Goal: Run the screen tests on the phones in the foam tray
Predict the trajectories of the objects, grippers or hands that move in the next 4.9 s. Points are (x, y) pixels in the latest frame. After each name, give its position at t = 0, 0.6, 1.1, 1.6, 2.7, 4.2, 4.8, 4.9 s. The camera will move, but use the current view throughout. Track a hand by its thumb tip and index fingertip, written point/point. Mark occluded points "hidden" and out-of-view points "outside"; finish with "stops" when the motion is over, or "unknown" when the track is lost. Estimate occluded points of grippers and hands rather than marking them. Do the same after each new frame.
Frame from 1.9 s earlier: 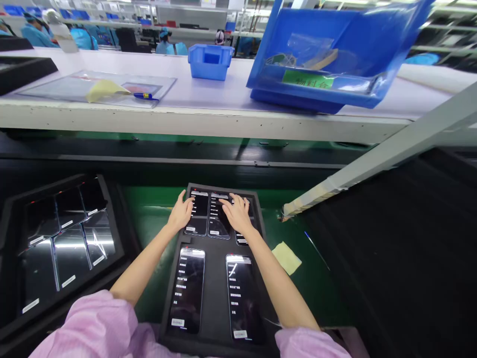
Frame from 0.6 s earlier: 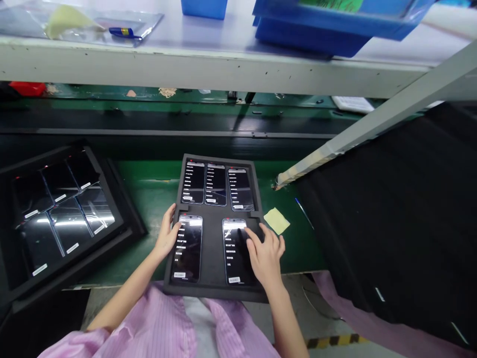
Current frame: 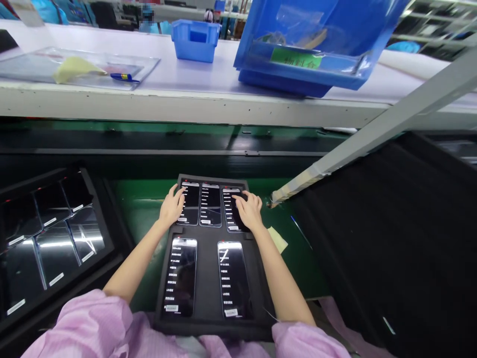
left hand: (183, 196)/(185, 189) (185, 197)/(187, 190) (183, 197)/(185, 189) (173, 252)/(166, 228) (180, 221)/(184, 221) (181, 209)/(178, 196) (183, 202)/(184, 194) (184, 201)/(184, 194)
right hand: (239, 201)/(233, 198) (221, 199)/(216, 195) (217, 199)/(213, 195) (218, 261)/(210, 254) (238, 228)/(232, 228) (238, 219)/(236, 212) (227, 205)/(221, 200) (218, 204)/(214, 198)

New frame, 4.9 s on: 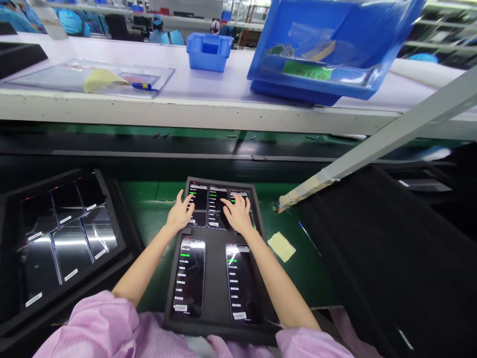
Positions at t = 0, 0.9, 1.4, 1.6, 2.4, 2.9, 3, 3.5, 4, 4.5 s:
left hand: (192, 204)/(192, 196) (180, 256)/(175, 231) (180, 257)/(173, 234) (185, 241)/(183, 224) (186, 231)/(184, 216) unknown
right hand: (226, 207)/(222, 201) (246, 276)/(237, 264) (242, 282)/(236, 269) (250, 265)/(243, 254) (220, 233)/(218, 224) (239, 303)/(243, 276) (239, 304)/(242, 277) (250, 219)/(246, 213) (223, 211)/(221, 204) (239, 230)/(236, 220)

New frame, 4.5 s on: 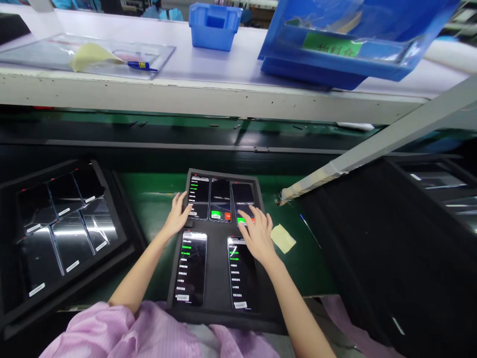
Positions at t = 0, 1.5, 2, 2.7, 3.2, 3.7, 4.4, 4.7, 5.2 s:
left hand: (190, 207)/(187, 193) (193, 223)/(191, 207) (193, 201)/(191, 191) (189, 205)/(180, 190) (188, 211)/(178, 196) (182, 290)/(177, 248) (182, 263)/(175, 237) (190, 221)/(189, 208) (192, 211)/(188, 199)
right hand: (241, 223)/(238, 213) (251, 227)/(244, 223) (253, 224)/(247, 220) (248, 225)/(242, 220) (220, 222)/(217, 215) (242, 281)/(244, 256) (258, 291)/(261, 269) (253, 237)/(248, 228) (248, 221)/(243, 216)

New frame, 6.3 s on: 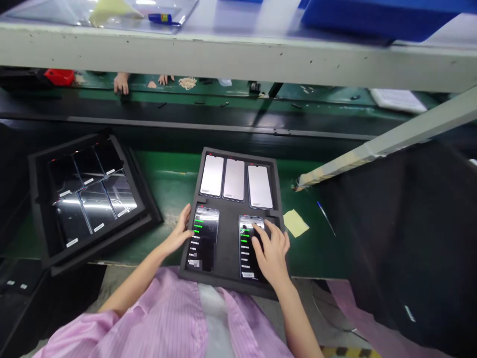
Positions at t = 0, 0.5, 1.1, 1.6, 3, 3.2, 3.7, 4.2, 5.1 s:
left hand: (193, 230)/(189, 202) (196, 245)/(189, 213) (193, 235)/(195, 206) (204, 220)/(215, 188) (214, 216)/(220, 188) (211, 204)/(208, 183) (197, 209)/(195, 195) (203, 196)/(202, 186) (205, 195)/(204, 183)
right hand: (256, 238)/(251, 225) (259, 256)/(256, 243) (259, 253)/(265, 229) (249, 232)/(253, 197) (244, 226)/(246, 192) (238, 202)/(240, 188) (234, 187)/(234, 185) (235, 185)/(235, 181) (260, 206)/(257, 199)

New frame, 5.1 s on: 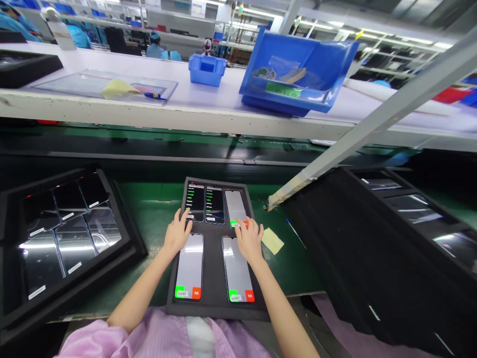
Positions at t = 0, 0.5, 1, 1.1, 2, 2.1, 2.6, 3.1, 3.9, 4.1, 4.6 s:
left hand: (189, 221)/(188, 209) (182, 275)/(171, 242) (180, 275)/(172, 246) (179, 264)/(173, 240) (187, 224)/(189, 213) (187, 223)/(188, 213) (186, 224)/(186, 211) (177, 256)/(172, 238) (177, 243)/(175, 227) (185, 222)/(187, 213) (178, 239)/(173, 220)
right hand: (238, 227)/(236, 222) (246, 271)/(246, 256) (241, 290)/(249, 270) (244, 284)/(250, 266) (221, 224)/(219, 217) (218, 223)/(216, 215) (231, 239)/(228, 228) (248, 289)/(238, 281) (248, 293)/(235, 288) stops

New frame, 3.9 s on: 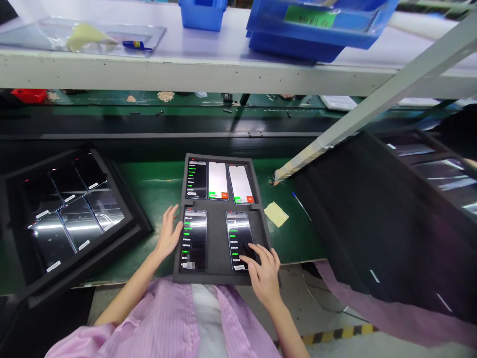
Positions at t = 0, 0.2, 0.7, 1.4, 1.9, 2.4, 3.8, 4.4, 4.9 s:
left hand: (181, 220)/(177, 206) (187, 199)/(189, 190) (182, 216)/(175, 198) (188, 255)/(177, 221) (187, 230)/(180, 210) (194, 199)/(190, 188) (185, 247)/(178, 222) (190, 187)/(196, 191) (188, 169)/(194, 168)
right hand: (252, 263)/(240, 258) (253, 263)/(240, 258) (253, 263)/(240, 256) (249, 260)/(235, 255) (257, 238)/(246, 233) (217, 201)/(215, 194) (239, 255)/(242, 238) (236, 199)/(226, 197) (236, 182)/(227, 181)

